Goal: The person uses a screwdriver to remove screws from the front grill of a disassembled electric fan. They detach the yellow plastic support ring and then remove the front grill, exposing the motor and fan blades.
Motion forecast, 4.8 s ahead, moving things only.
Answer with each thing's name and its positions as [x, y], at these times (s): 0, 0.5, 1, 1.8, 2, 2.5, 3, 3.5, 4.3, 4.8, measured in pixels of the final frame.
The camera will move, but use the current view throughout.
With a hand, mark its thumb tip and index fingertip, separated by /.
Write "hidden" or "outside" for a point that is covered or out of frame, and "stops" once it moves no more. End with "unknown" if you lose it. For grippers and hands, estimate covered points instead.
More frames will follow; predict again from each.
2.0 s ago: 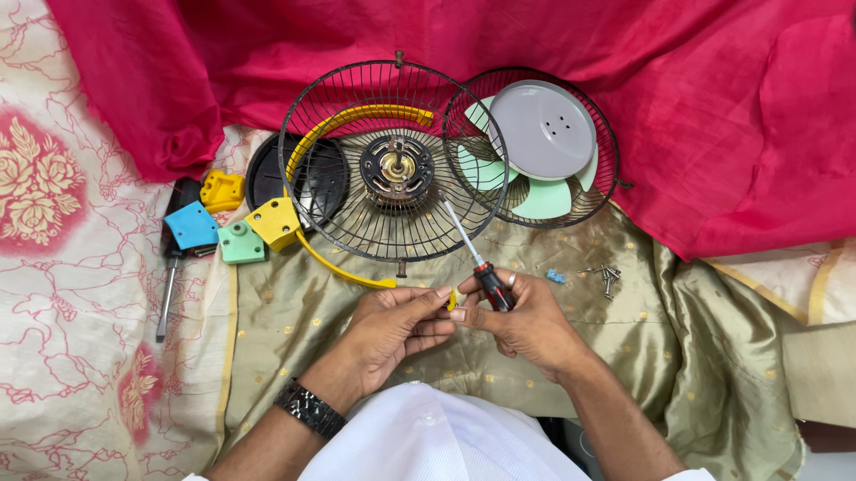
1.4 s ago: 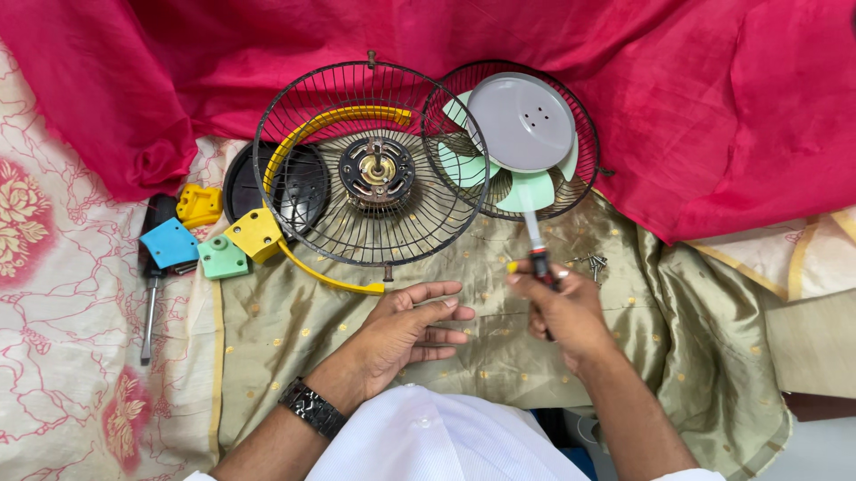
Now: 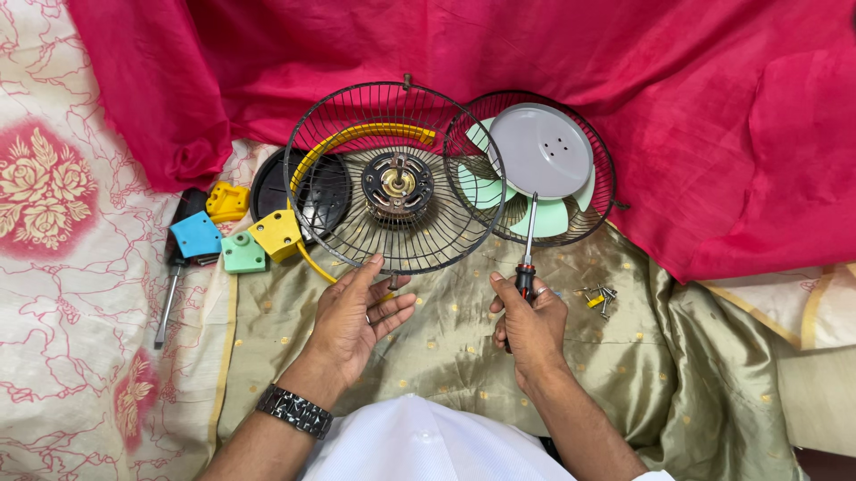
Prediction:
red and black screwdriver: [526, 267] [524, 266] [519, 266] [515, 266] [514, 266] [514, 265] [525, 256] [552, 242] [541, 254] [534, 211]
yellow curved support bracket: [277, 232] [274, 231] [234, 227] [142, 215] [143, 216] [142, 223] stops
large wire fan grill with motor: [397, 184] [397, 184] [397, 184] [397, 184] [397, 184] [397, 184] [392, 182] [407, 209] [414, 231] [403, 234]
left hand: [378, 260]/[383, 272] [330, 270]/[309, 278] [307, 262]/[287, 263] [224, 246]/[212, 247] [216, 245]/[203, 246] [228, 242]/[218, 258] [352, 249]/[335, 225] [345, 283]/[335, 250] [352, 291]/[354, 273] [324, 253]/[281, 229]

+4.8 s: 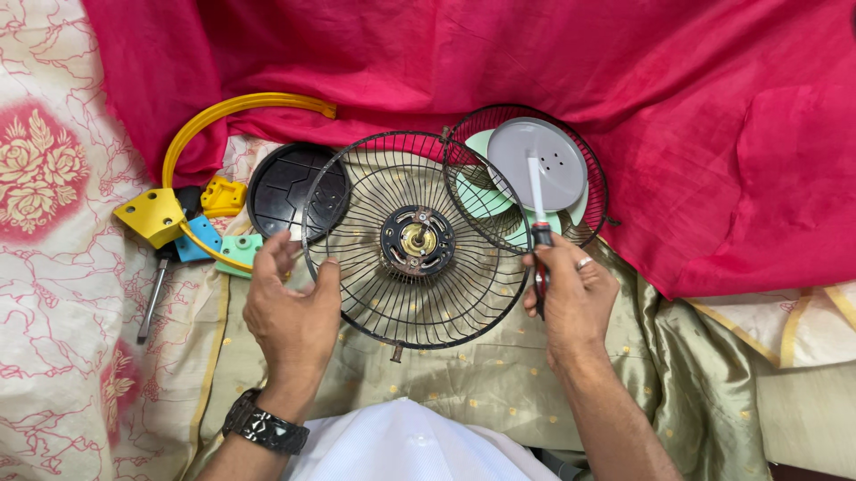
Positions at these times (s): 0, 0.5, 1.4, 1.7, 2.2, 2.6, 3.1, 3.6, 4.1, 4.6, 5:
red and black screwdriver: [540, 227] [500, 236] [495, 245] [499, 244] [496, 245] [484, 245] [470, 224] [454, 214] [458, 209] [463, 216] [464, 214]
left hand: [334, 256]/[293, 230] [394, 276]/[398, 247] [448, 308]/[441, 279] [451, 311]/[440, 269] [462, 318]/[444, 270] [462, 319]/[453, 278] [321, 248]/[309, 241] [364, 284]/[340, 265] [368, 279]/[354, 277] [367, 280]/[356, 282] [371, 279]/[361, 285]
right hand: [548, 250]/[536, 238] [533, 266]/[534, 238] [527, 228]/[549, 213] [527, 229]/[551, 212] [520, 233]/[542, 212] [491, 236]/[525, 199] [446, 223]/[498, 171] [442, 207]/[472, 151] [443, 207]/[490, 172] [462, 195]/[503, 163] [462, 193]/[500, 163]

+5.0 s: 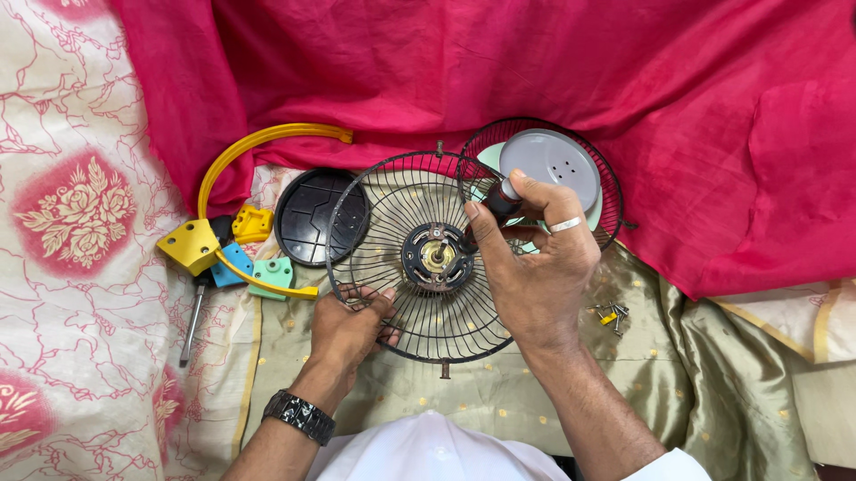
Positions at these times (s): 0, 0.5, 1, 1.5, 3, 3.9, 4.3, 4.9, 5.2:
right hand: [475, 209]/[510, 179] [466, 216]/[491, 176] [480, 212]/[497, 174] [462, 218]/[488, 178] [465, 225]/[478, 182] [452, 236]/[476, 188] [466, 224]/[481, 177] [470, 222]/[483, 175] [460, 229]/[480, 186]

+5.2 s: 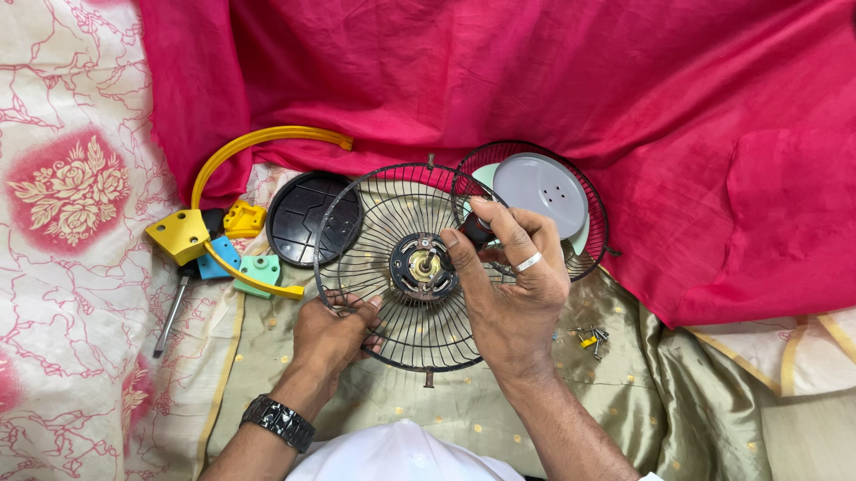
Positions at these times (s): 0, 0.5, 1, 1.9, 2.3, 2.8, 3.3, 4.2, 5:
red and black screwdriver: [463, 240] [460, 242] [454, 238] [448, 236] [448, 230] [453, 232] [458, 229] [458, 231] [466, 239]
right hand: [450, 237]/[473, 197] [460, 236]/[480, 194] [446, 234]/[461, 194] [432, 233]/[453, 190] [448, 225]/[460, 181] [452, 225]/[470, 179] [449, 225]/[471, 181] [453, 230]/[470, 183] [465, 231]/[485, 190]

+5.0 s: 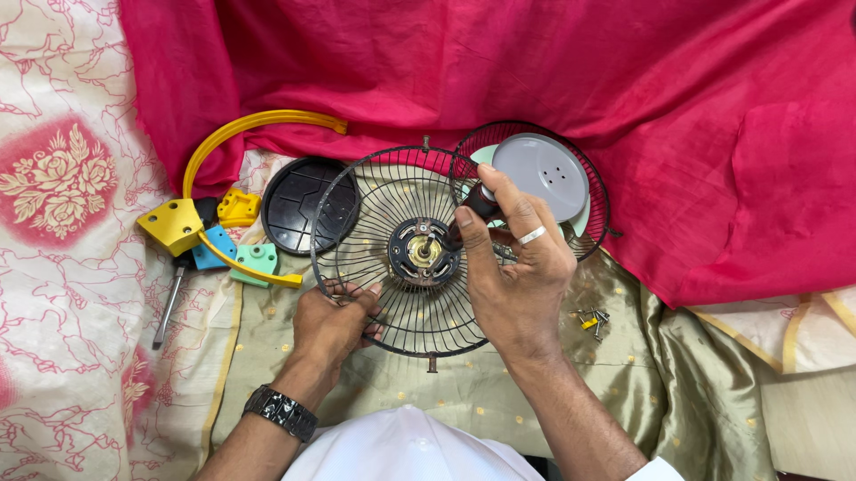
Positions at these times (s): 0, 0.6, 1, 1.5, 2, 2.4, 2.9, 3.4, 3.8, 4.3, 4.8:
red and black screwdriver: [463, 223] [467, 226] [472, 226] [470, 229] [470, 229] [468, 227] [463, 224] [498, 236] [559, 278] [608, 311] [582, 324]
left hand: [379, 289]/[366, 298] [379, 290]/[366, 299] [378, 290]/[364, 297] [377, 289]/[362, 298] [377, 290]/[365, 298] [378, 289]/[365, 298] [379, 290]/[366, 297] [378, 289]/[365, 299] [367, 270]/[304, 236] [421, 277]/[422, 257] [433, 271]/[436, 262]
right hand: [461, 214]/[481, 171] [469, 215]/[488, 170] [485, 207]/[502, 162] [484, 209]/[508, 166] [480, 214]/[509, 168] [471, 215]/[499, 168] [467, 217]/[491, 170] [530, 220]/[584, 181] [624, 247]/[646, 234] [595, 282]/[614, 263] [571, 322]/[584, 289]

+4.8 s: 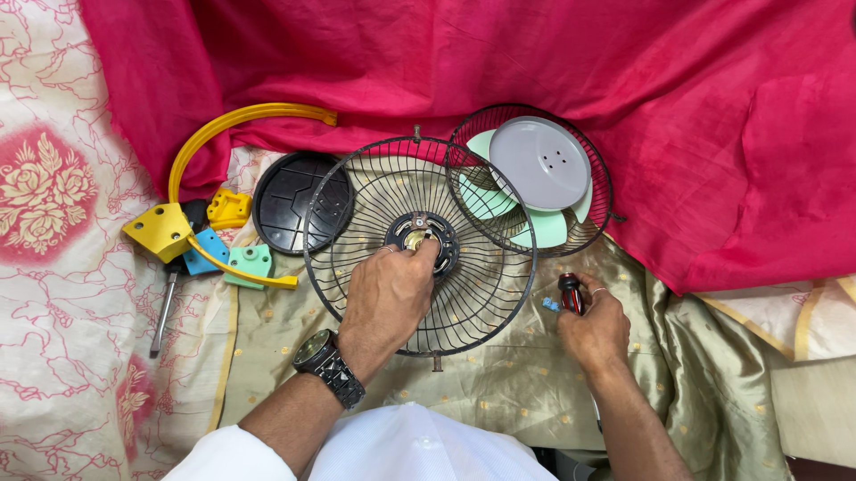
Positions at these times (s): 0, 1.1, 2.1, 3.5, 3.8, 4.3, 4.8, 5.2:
red and black screwdriver: [578, 314] [577, 319] [546, 330] [545, 324] [545, 324] [545, 324] [545, 324] hidden
small metal screw: hidden hidden [403, 254] [429, 260] stops
left hand: [422, 270]/[425, 261] [422, 285]/[437, 235] [416, 284]/[430, 257] [421, 256]/[421, 243] [427, 265]/[420, 243] [429, 260]/[432, 260] [425, 265]/[436, 269] [424, 265]/[438, 270]
right hand: [567, 312]/[579, 278] [566, 324]/[583, 290] [532, 316]/[549, 282] [435, 267]/[430, 259] [439, 275]/[432, 261] stops

